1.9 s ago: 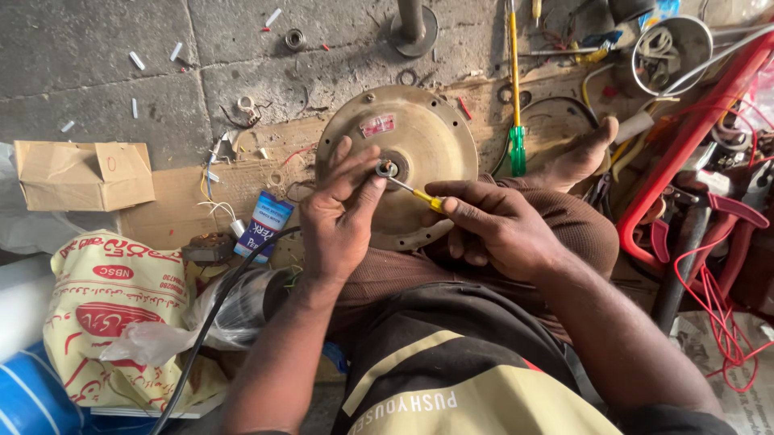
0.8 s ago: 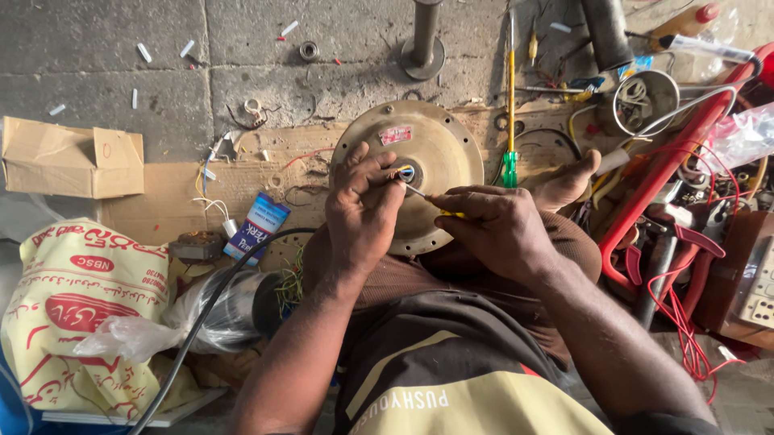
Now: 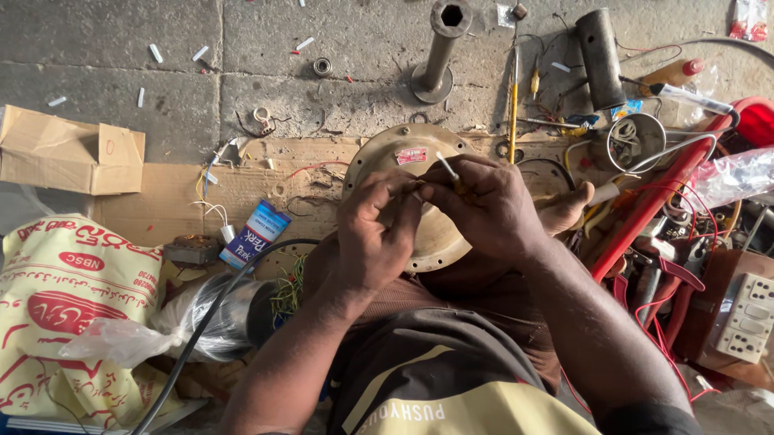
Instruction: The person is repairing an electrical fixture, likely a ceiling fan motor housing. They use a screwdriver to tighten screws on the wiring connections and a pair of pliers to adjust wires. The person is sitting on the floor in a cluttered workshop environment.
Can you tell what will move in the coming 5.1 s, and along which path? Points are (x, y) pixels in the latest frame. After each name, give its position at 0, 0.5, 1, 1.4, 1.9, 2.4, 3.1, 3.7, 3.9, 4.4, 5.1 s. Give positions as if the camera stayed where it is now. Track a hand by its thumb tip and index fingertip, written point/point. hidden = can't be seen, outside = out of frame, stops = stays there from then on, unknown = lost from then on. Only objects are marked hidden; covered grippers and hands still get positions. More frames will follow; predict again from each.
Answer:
small yellow-handled screwdriver: (461, 186) (457, 192) (465, 186) (471, 186) (478, 191) (475, 239) (465, 243) (457, 240) (459, 239) (434, 218) (448, 267)
round beige fan motor housing with wires: (415, 197) (418, 198) (421, 195) (425, 190) (425, 189) (427, 188) (422, 192) (415, 193) (415, 193) (407, 193) (399, 198)
left hand: (421, 188)/(424, 186) (420, 197)/(418, 194) (424, 193)/(424, 191) (432, 181)/(435, 178) (405, 198)/(413, 183) (426, 192)/(421, 187) (420, 200)/(412, 200) (408, 201)/(409, 198) (399, 206)/(390, 209) (402, 253)/(406, 244) (407, 205)/(405, 186)
right hand: (428, 193)/(427, 183) (438, 184)/(438, 182) (444, 175)/(441, 175) (449, 178)/(446, 171) (468, 167)/(463, 153) (474, 239)/(470, 227) (472, 244)/(462, 234) (464, 242)/(454, 231) (467, 242)/(458, 231) (405, 208)/(405, 216) (418, 250)/(413, 253)

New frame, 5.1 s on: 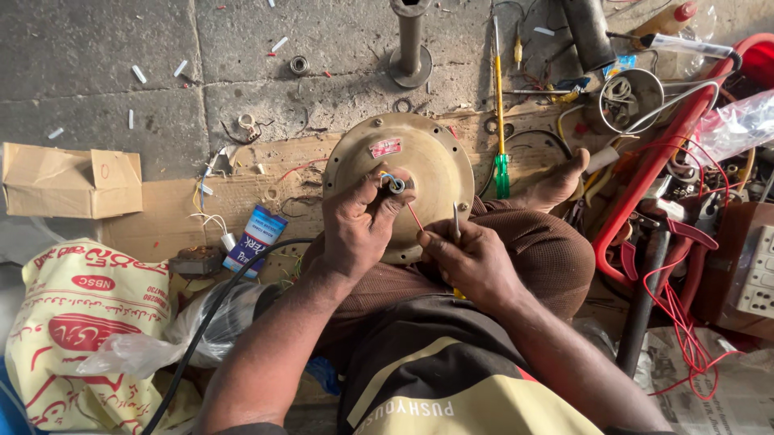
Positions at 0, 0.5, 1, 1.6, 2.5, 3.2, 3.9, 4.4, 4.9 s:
small yellow-handled screwdriver: (457, 250) (411, 231) (393, 233) (356, 253) (355, 240) (371, 220) (373, 207) (381, 203) (380, 210)
round beige fan motor housing with wires: (399, 187) (375, 188) (367, 189) (350, 191) (346, 195) (340, 198) (345, 200) (350, 196) (355, 197)
left hand: (408, 193)/(403, 174) (377, 203)/(375, 178) (352, 201)/(358, 196) (330, 204)/(328, 185) (325, 208)/(321, 189) (315, 216)/(313, 190) (319, 216)/(317, 189) (331, 205)/(322, 186) (342, 217)/(323, 198)
right hand: (425, 236)/(421, 241) (409, 244)/(403, 220) (380, 242)/(378, 218) (368, 236)/(350, 240) (351, 248)/(346, 233) (380, 226)/(372, 217) (381, 213)/(374, 199) (379, 213)/(372, 200) (390, 221)/(386, 207)

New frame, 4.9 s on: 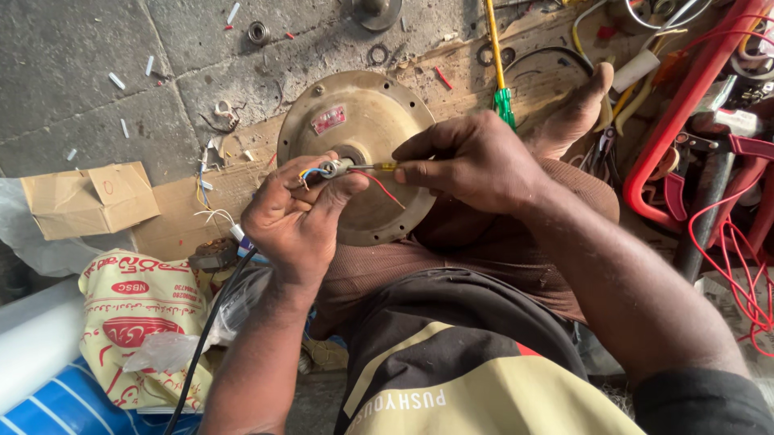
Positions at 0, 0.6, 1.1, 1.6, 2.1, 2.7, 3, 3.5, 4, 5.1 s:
small yellow-handled screwdriver: (394, 166) (412, 159) (412, 179) (399, 199) (395, 198) (382, 213) (370, 212) (389, 207) (383, 209) (377, 207)
left hand: (348, 182)/(324, 164) (355, 167)/(336, 154) (339, 175)/(337, 149) (343, 177)/(341, 150) (342, 177)/(334, 153) (337, 179)/(329, 153) (335, 179)/(322, 156) (331, 184)/(326, 156) (327, 185)/(320, 157) (340, 180)/(325, 153)
right hand: (405, 176)/(401, 160) (418, 172)/(410, 154) (423, 180)/(415, 176) (405, 212)/(394, 194) (400, 213)/(389, 193) (367, 224)/(373, 201) (371, 220)/(363, 213) (385, 220)/(380, 196) (372, 218)/(369, 198) (372, 222)/(379, 203)

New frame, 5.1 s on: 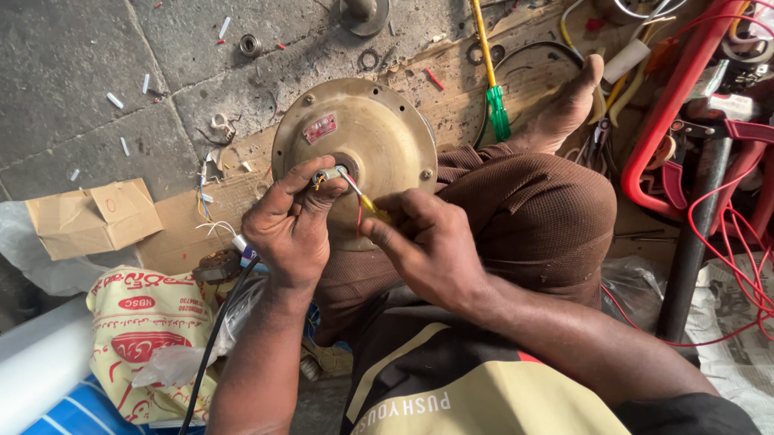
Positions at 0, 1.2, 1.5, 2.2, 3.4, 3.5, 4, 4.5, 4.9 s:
small yellow-handled screwdriver: (375, 210) (406, 160) (405, 151) (417, 138) (549, 122) (520, 122) (400, 180) (398, 206) (386, 211)
round beige fan motor housing with wires: (354, 163) (370, 156) (374, 154) (382, 153) (374, 160) (369, 164) (353, 172) stops
left hand: (337, 186)/(321, 160) (356, 180)/(342, 159) (342, 177)/(338, 163) (351, 175)/(349, 161) (384, 172)/(357, 155) (373, 181)/(344, 159) (352, 197)/(327, 168) (341, 198)/(330, 172) (334, 199)/(325, 175)
right hand: (371, 226)/(377, 207) (378, 164)/(382, 155) (382, 153)/(382, 143) (397, 150)/(405, 141) (524, 104)/(542, 80) (516, 130)/(519, 95) (413, 192)/(402, 173) (400, 224)/(394, 205) (394, 228)/(387, 208)

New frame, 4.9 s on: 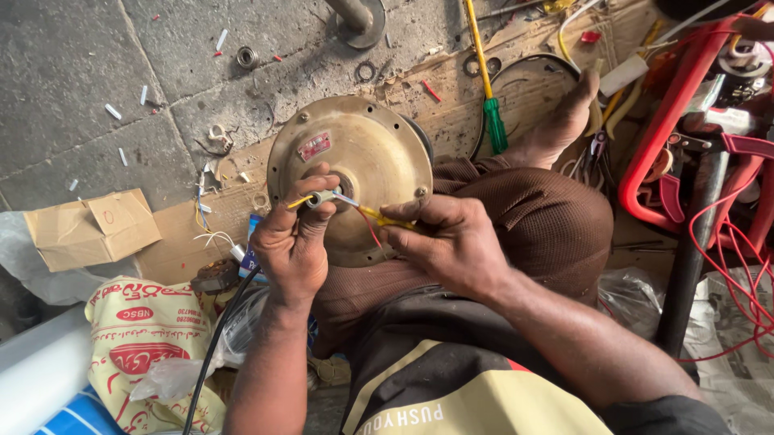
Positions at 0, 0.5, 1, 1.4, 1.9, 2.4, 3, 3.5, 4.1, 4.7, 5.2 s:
small yellow-handled screwdriver: (383, 219) (376, 236) (382, 230) (382, 221) (381, 216) (448, 153) (410, 172) (429, 140) (437, 119) (437, 117) (418, 122)
round beige fan motor housing with wires: (348, 181) (346, 180) (353, 176) (356, 175) (362, 173) (371, 170) (391, 161) (406, 148) (415, 136) (409, 135) (399, 138)
left hand: (331, 207)/(323, 183) (328, 205)/(310, 178) (338, 197)/(326, 173) (343, 195)/(331, 170) (343, 200)/(327, 171) (354, 191)/(344, 171) (377, 182)/(368, 157) (396, 160)/(387, 140) (408, 143)/(401, 121) (404, 137)/(397, 117) (390, 140)/(385, 118)
right hand: (391, 236)/(385, 215) (386, 230)/(384, 233) (389, 219)/(384, 226) (383, 225)/(389, 227) (381, 224)/(384, 211) (439, 167)/(441, 140) (385, 181)/(383, 156) (406, 153)/(410, 139) (420, 132)/(428, 124) (417, 130)/(426, 122) (407, 135)/(407, 121)

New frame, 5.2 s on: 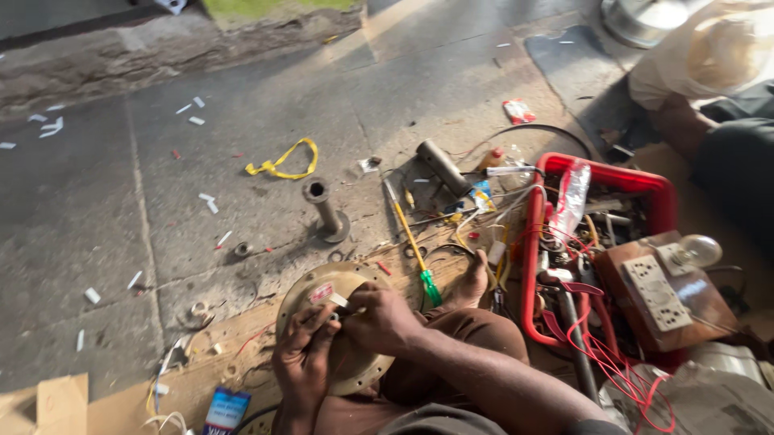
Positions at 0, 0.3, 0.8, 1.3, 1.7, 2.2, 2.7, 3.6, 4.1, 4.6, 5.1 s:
small yellow-handled screwdriver: (357, 311) (344, 319) (340, 317) (362, 330) (486, 295) (433, 288) (453, 310) (560, 368) (435, 313) (390, 271) (392, 268)
round beige fan motor housing with wires: (337, 329) (313, 322) (311, 319) (305, 326) (353, 312) (385, 286) (396, 285) (427, 342) (384, 326) (363, 302) (361, 302)
small beige ring: (230, 370) (230, 370) (230, 370) (230, 370) (230, 370) (230, 370) (230, 370) (249, 385) (189, 386) (348, 388) (328, 300)
left hand: (335, 326)/(330, 308) (311, 297)/(305, 283) (314, 295)/(306, 262) (306, 298)/(304, 284) (342, 309)/(342, 294) (391, 278)/(373, 268) (399, 281)/(387, 270) (260, 369)/(252, 379) (201, 373)/(195, 371) (342, 400)/(348, 385) (363, 312)/(343, 301)
right hand: (348, 321)/(348, 311) (332, 324)/(336, 311) (321, 326)/(332, 324) (337, 322)/(346, 322) (452, 266)/(450, 279) (399, 267)/(409, 283) (432, 284)/(431, 297) (529, 346)/(522, 358) (395, 337)/(374, 325) (361, 298)/(361, 286) (355, 304)/(352, 283)

